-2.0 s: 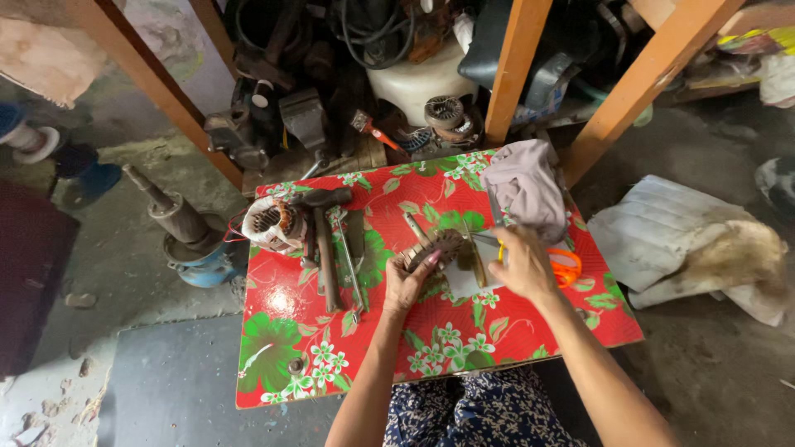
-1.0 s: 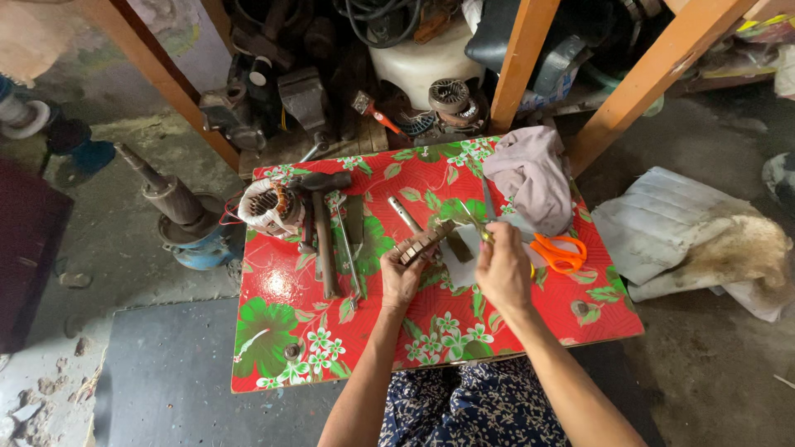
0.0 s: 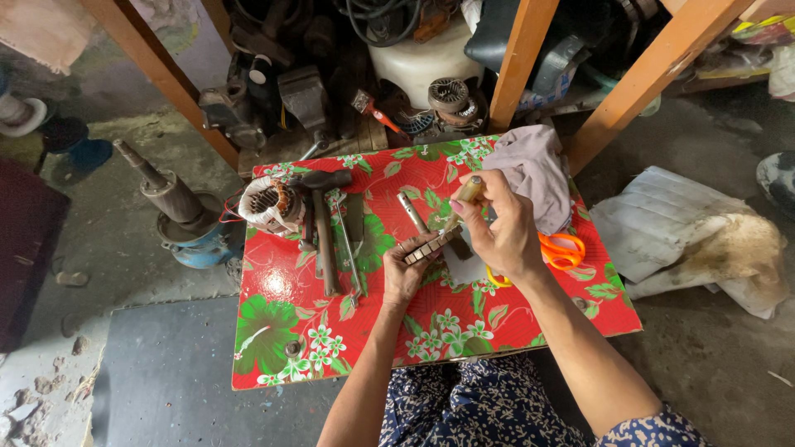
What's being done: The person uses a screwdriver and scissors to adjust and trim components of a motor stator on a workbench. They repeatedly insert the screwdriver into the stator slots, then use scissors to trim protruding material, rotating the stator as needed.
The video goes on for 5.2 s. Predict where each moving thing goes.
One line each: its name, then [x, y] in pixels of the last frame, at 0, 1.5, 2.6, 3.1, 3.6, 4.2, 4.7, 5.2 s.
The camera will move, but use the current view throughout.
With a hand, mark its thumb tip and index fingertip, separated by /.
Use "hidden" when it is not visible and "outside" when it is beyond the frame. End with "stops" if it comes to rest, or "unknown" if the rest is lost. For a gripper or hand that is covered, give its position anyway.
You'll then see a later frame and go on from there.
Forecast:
slotted metal stator with shaft: [429, 246] [423, 245] [433, 203] [419, 224] [424, 223] [423, 234] stops
screwdriver with yellowish handle: [463, 202] [440, 192] [484, 204] [481, 219] [450, 242] [444, 244] stops
left hand: [436, 250]/[436, 237] [434, 251]/[432, 236] [465, 208]/[415, 190] [404, 225]/[408, 212] [415, 228]/[412, 217] [421, 237]/[413, 235] [425, 239]/[419, 222] [423, 239]/[419, 227]
right hand: [457, 199]/[465, 186] [434, 190]/[445, 177] [479, 202]/[485, 200] [479, 226]/[493, 218] [454, 245]/[464, 246] [459, 248]/[460, 242] [452, 259]/[454, 243] [450, 260]/[452, 245]

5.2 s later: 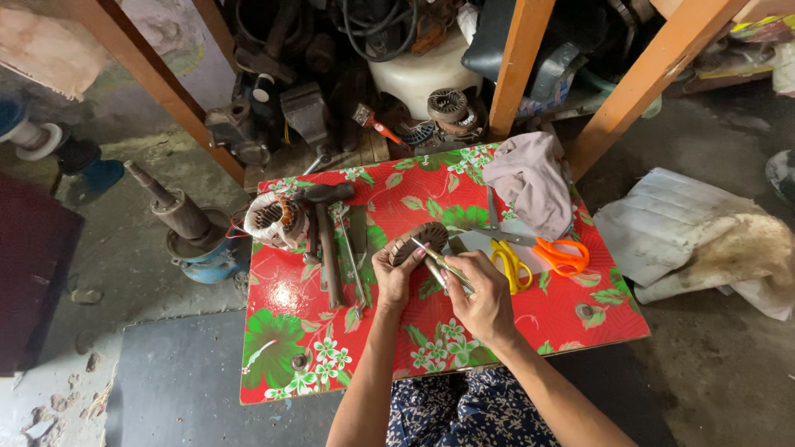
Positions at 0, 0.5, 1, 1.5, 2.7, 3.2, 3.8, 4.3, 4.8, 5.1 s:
right hand: [447, 272]/[450, 257] [453, 271]/[452, 259] [446, 275]/[447, 269] [436, 280]/[441, 273] [451, 272]/[450, 260] [451, 269]/[450, 261] [437, 275]/[441, 267] [453, 270]/[455, 263] [445, 272]/[448, 263] [448, 267]/[447, 258]

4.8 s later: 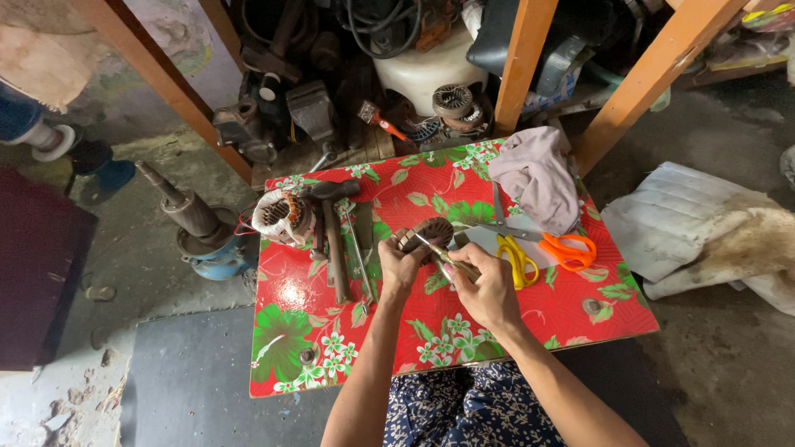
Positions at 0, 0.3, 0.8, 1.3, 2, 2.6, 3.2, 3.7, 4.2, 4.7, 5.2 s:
screwdriver with yellowish handle: [446, 256] [446, 251] [445, 247] [437, 251] [458, 250] [450, 256] [454, 249] [457, 247] [486, 223] [454, 224] [450, 240]
left hand: [431, 243]/[424, 243] [433, 244]/[426, 239] [430, 241]/[426, 238] [434, 238]/[426, 230] [433, 245]/[429, 235] [431, 249]/[429, 239] [435, 248]/[430, 242] [439, 251]/[431, 242] [433, 243]/[426, 234] [442, 261]/[431, 235] [433, 262]/[401, 204]
right hand: [448, 267]/[451, 257] [451, 262]/[450, 253] [447, 258]/[446, 249] [440, 261]/[441, 254] [463, 263]/[463, 253] [459, 267]/[458, 254] [459, 253]/[458, 247] [464, 267]/[466, 272] [491, 234]/[492, 224] [447, 242]/[446, 214] [443, 254]/[448, 236]

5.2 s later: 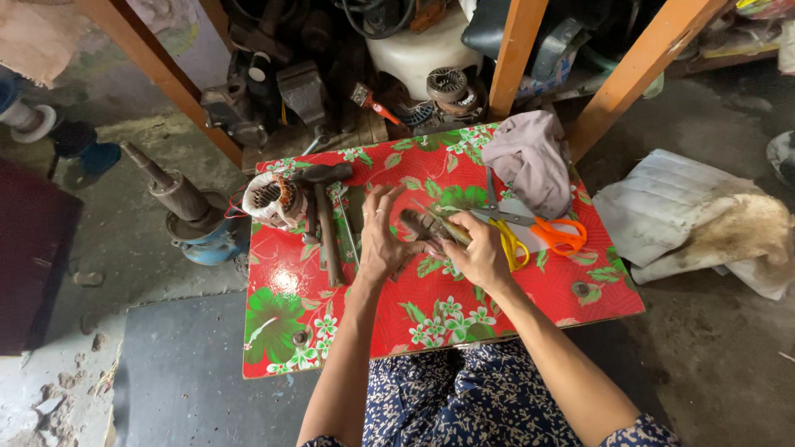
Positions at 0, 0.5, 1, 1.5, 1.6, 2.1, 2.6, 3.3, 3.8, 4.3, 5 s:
slotted metal stator with shaft: [424, 232] [436, 227] [433, 227] [432, 229] [432, 227] [434, 224] [425, 224] [435, 224] [433, 220] stops
left hand: [433, 249]/[401, 189] [448, 248]/[430, 244] [466, 250]/[458, 247] [428, 234]/[416, 241] [422, 235]/[418, 237] [438, 234]/[427, 222] [434, 231]/[419, 221] [434, 224]/[429, 216] stops
right hand: [443, 240]/[448, 223] [443, 242]/[459, 237] [442, 245]/[458, 243] [431, 238]/[445, 244] [428, 242]/[444, 242] [428, 248]/[438, 236] [460, 246]/[461, 246] [461, 246]/[463, 236] [453, 241]/[458, 227] stops

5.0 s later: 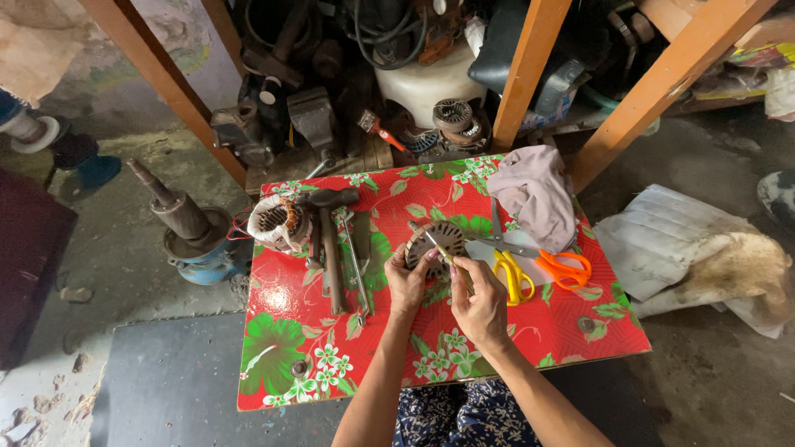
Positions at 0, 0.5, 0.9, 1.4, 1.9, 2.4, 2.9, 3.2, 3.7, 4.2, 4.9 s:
screwdriver with yellowish handle: [445, 255] [443, 259] [445, 256] [445, 253] [452, 265] [465, 220] [462, 202] [453, 195] [446, 195] [438, 196] [424, 198]
left hand: [434, 251]/[430, 247] [435, 253]/[430, 247] [434, 253]/[431, 246] [433, 252]/[431, 247] [433, 253]/[430, 247] [436, 252]/[431, 240] [437, 252]/[432, 244] [437, 252]/[433, 242] [438, 252]/[433, 243] [433, 240]/[415, 220] [429, 216]/[427, 207]
right hand: [455, 272]/[459, 259] [450, 277]/[451, 261] [455, 269]/[452, 259] [455, 267]/[451, 256] [455, 276]/[460, 262] [459, 220]/[467, 211] [449, 208]/[458, 200] [443, 200]/[453, 185] [436, 202]/[445, 181] [424, 200]/[434, 175] [392, 312]/[397, 301]

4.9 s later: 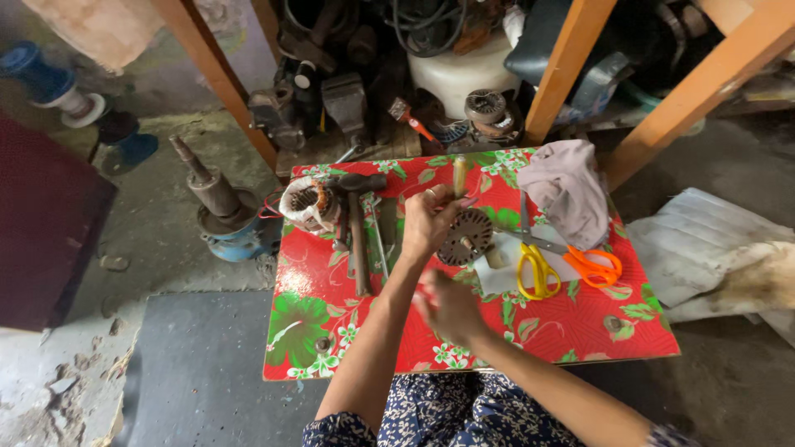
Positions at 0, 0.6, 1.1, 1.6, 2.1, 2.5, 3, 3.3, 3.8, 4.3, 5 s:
screwdriver with yellowish handle: [458, 184] [455, 181] [459, 181] [456, 178] [452, 178] [456, 181] [457, 189] [458, 195] [460, 196] [462, 201] [468, 203]
flat metal tool with red stripe: [343, 223] [343, 223] [344, 221] [339, 223] [355, 246] [353, 279] [468, 322] [559, 175] [508, 143] [526, 167] [531, 177]
left hand: [462, 203]/[461, 194] [462, 202]/[458, 194] [464, 202]/[460, 194] [458, 202]/[458, 190] [464, 201]/[460, 195] [467, 203]/[457, 199] [462, 210]/[459, 200] [464, 214]/[459, 207] [461, 217]/[459, 207] [462, 213]/[456, 210] [462, 210]/[464, 206]
right hand: [417, 295]/[422, 285] [363, 285]/[371, 259] [322, 258]/[342, 237] [328, 241]/[343, 229] [336, 292]/[343, 279] [347, 294]/[349, 287] [467, 330]/[461, 320] [519, 193]/[533, 172] [485, 161]/[501, 138] [491, 171]/[503, 155] [499, 181]/[509, 163]

